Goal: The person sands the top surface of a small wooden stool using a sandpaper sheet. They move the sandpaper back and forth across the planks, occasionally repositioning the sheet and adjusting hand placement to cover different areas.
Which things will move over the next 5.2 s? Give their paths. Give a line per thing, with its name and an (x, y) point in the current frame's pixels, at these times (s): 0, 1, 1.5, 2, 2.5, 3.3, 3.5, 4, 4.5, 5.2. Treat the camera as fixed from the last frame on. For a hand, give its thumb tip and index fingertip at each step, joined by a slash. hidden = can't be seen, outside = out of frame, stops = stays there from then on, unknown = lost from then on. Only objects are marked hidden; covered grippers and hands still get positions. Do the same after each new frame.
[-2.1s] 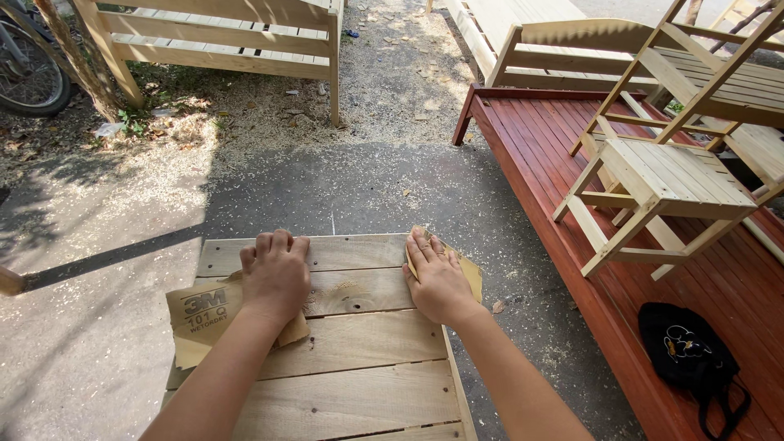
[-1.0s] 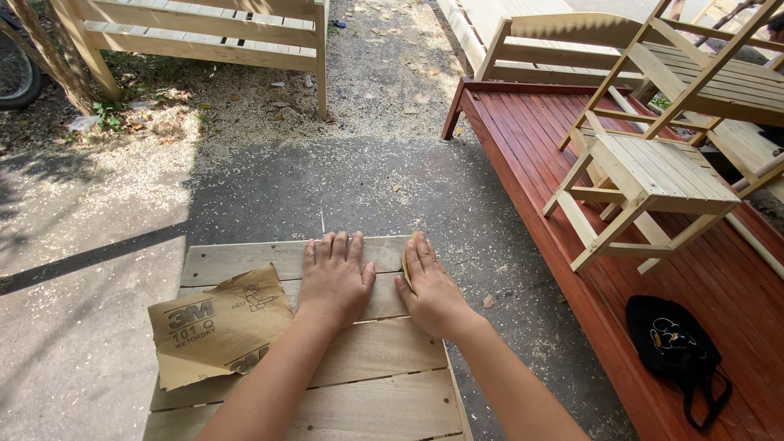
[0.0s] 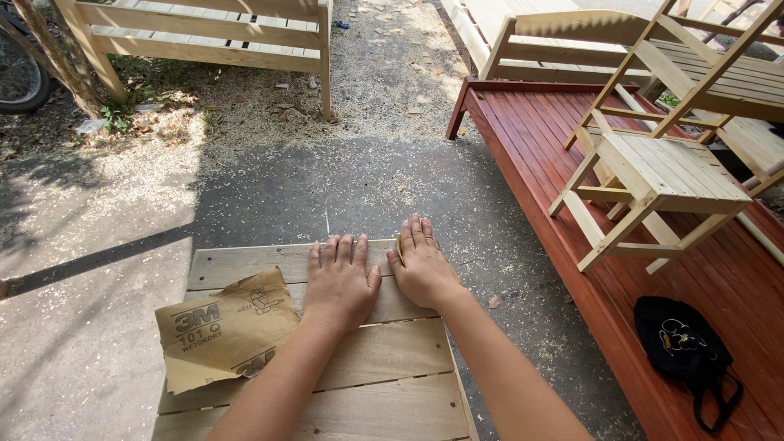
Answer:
folded P120 sandpaper sheet: (420, 257) (436, 266) (422, 285) (432, 310) (454, 324) (424, 285) (434, 262) (435, 260) (429, 281) (434, 266)
right hand: (390, 253)/(407, 221) (388, 257)/(403, 225) (401, 293)/(416, 254) (415, 327)/(426, 283) (410, 338)/(419, 292) (396, 286)/(410, 248) (389, 256)/(407, 224) (394, 248)/(412, 218) (405, 279)/(420, 243) (384, 254)/(403, 224)

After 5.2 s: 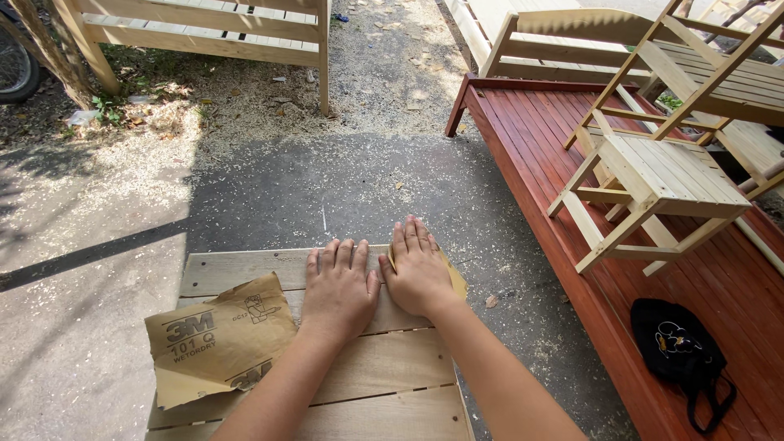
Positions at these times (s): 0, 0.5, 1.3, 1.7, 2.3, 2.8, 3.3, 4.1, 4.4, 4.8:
folded P120 sandpaper sheet: (432, 268) (438, 294) (438, 256) (460, 339) (464, 351) (434, 278) (411, 248) (454, 308) (449, 305) (463, 348)
right hand: (382, 256)/(401, 224) (390, 303)/(394, 262) (395, 241)/(417, 214) (416, 355)/(428, 306) (415, 372)/(425, 318) (392, 285)/(406, 245) (386, 243)/(402, 213) (408, 309)/(421, 269) (405, 303)/(421, 261) (412, 363)/(420, 312)

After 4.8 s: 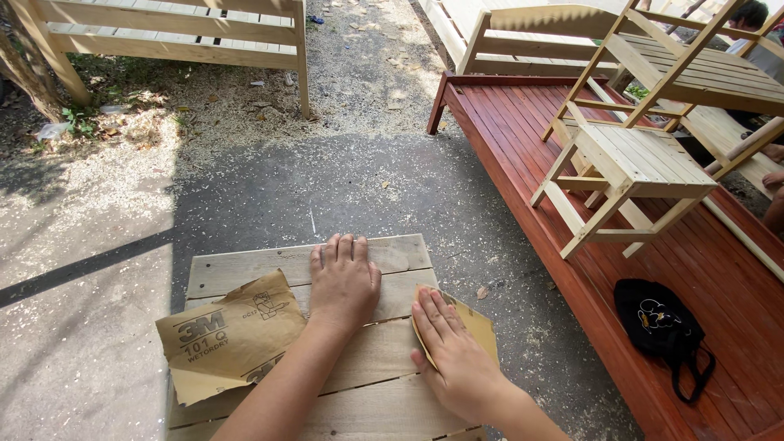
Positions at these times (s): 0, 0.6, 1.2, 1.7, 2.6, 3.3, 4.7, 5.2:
folded P120 sandpaper sheet: (459, 331) (450, 306) (441, 278) (426, 258) (441, 326) (430, 313) (416, 262) (418, 302)
left hand: (370, 265)/(358, 237) (371, 264)/(358, 235) (370, 264)/(358, 236) (367, 280)/(353, 244) (360, 282)/(347, 244) (355, 289)/(345, 250) (348, 283)/(337, 249) (350, 287)/(337, 253)
right hand: (412, 349)/(416, 300) (404, 320)/(411, 275) (393, 284)/(405, 245) (369, 251)/(377, 217) (386, 341)/(378, 296) (383, 329)/(372, 287) (368, 267)/(369, 231) (377, 318)/(366, 283)

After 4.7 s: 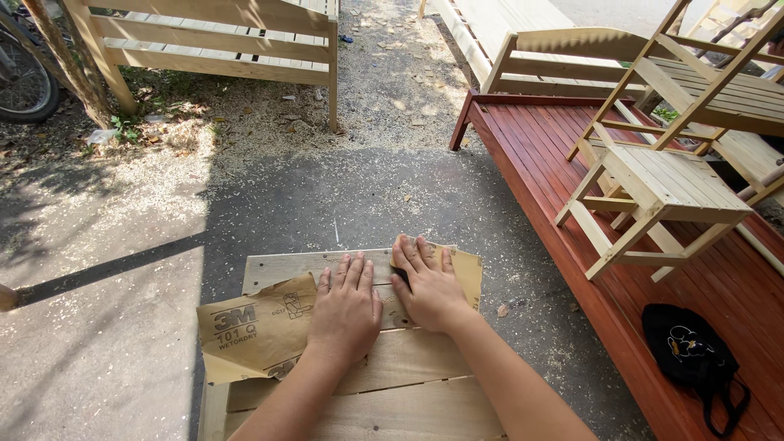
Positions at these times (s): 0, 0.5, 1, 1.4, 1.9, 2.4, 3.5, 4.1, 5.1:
folded P120 sandpaper sheet: (442, 276) (444, 315) (453, 313) (442, 257) (444, 285) (451, 322) (444, 281) (451, 279) (440, 267)
left hand: (375, 292)/(366, 259) (377, 297)/(366, 263) (377, 295)/(367, 261) (376, 295)/(367, 260) (377, 296)/(366, 261) (378, 296)/(367, 263) (389, 299)/(372, 263) (396, 299)/(378, 261) (348, 295)/(338, 257)
right hand: (395, 278)/(397, 242) (403, 328)/(393, 293) (411, 328)/(405, 288) (388, 250)/(390, 222) (397, 286)/(397, 250) (405, 332)/(398, 292) (434, 304)/(442, 267) (425, 293)/(435, 260) (397, 262)/(398, 234)

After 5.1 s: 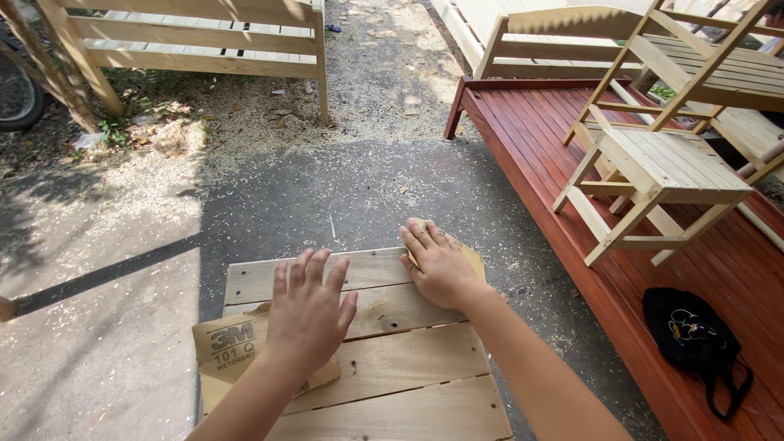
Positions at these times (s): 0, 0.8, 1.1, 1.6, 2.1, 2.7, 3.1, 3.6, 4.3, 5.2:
small wooden slatted stool: (358, 352) (335, 365) (349, 359) (347, 380) (326, 407) (345, 394) (350, 426) outside outside outside
folded P120 sandpaper sheet: (448, 262) (371, 238) (381, 238) (413, 273) (410, 257) (446, 280) (471, 315) (349, 393) outside (324, 409)
torn 3M 101Q sandpaper sheet: (245, 350) (261, 327) (294, 305) (311, 308) (353, 312) stops
left hand: (353, 297)/(340, 257) (262, 349)/(252, 354) (285, 319)/(272, 324) (292, 310)/(287, 306) (218, 376)/(150, 377) (222, 325)/(219, 328) (244, 312)/(241, 312) (241, 337)/(238, 321) (248, 347)/(247, 320) (239, 398)/(236, 368)
right hand: (403, 259)/(402, 229) (332, 247)/(323, 227) (373, 247)/(369, 225) (408, 282)/(404, 258) (398, 271)/(398, 274) (428, 285)/(424, 304) (451, 314)/(440, 328) (301, 414)/(286, 362) outside outside/(258, 393)

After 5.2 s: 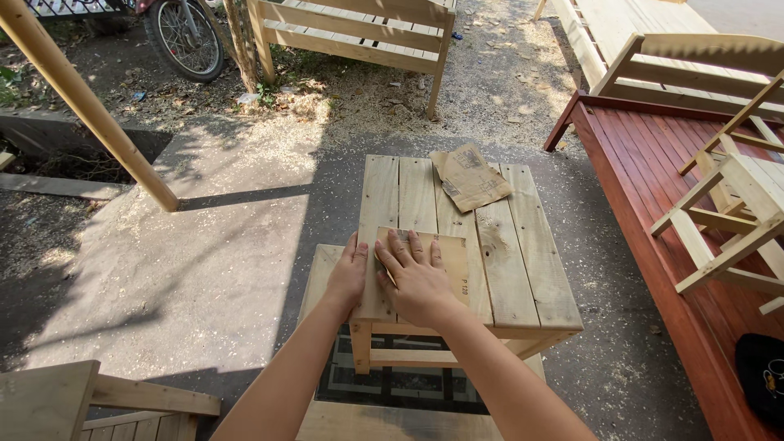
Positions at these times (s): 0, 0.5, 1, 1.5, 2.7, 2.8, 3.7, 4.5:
folded P120 sandpaper sheet: (424, 267) (433, 312) (475, 314) (524, 329) (459, 323) (520, 328) (429, 335) (470, 319)
left hand: (363, 239)/(359, 227) (369, 250)/(363, 244) (372, 250)/(366, 239) (373, 253)/(365, 242) (373, 259)/(374, 233) stops
right hand: (379, 275)/(377, 241) (404, 343)/(388, 291) (445, 327)/(443, 281) (493, 332)/(501, 288) (433, 341)/(418, 291) (501, 333)/(494, 282) (395, 334)/(401, 288) (447, 336)/(445, 291)

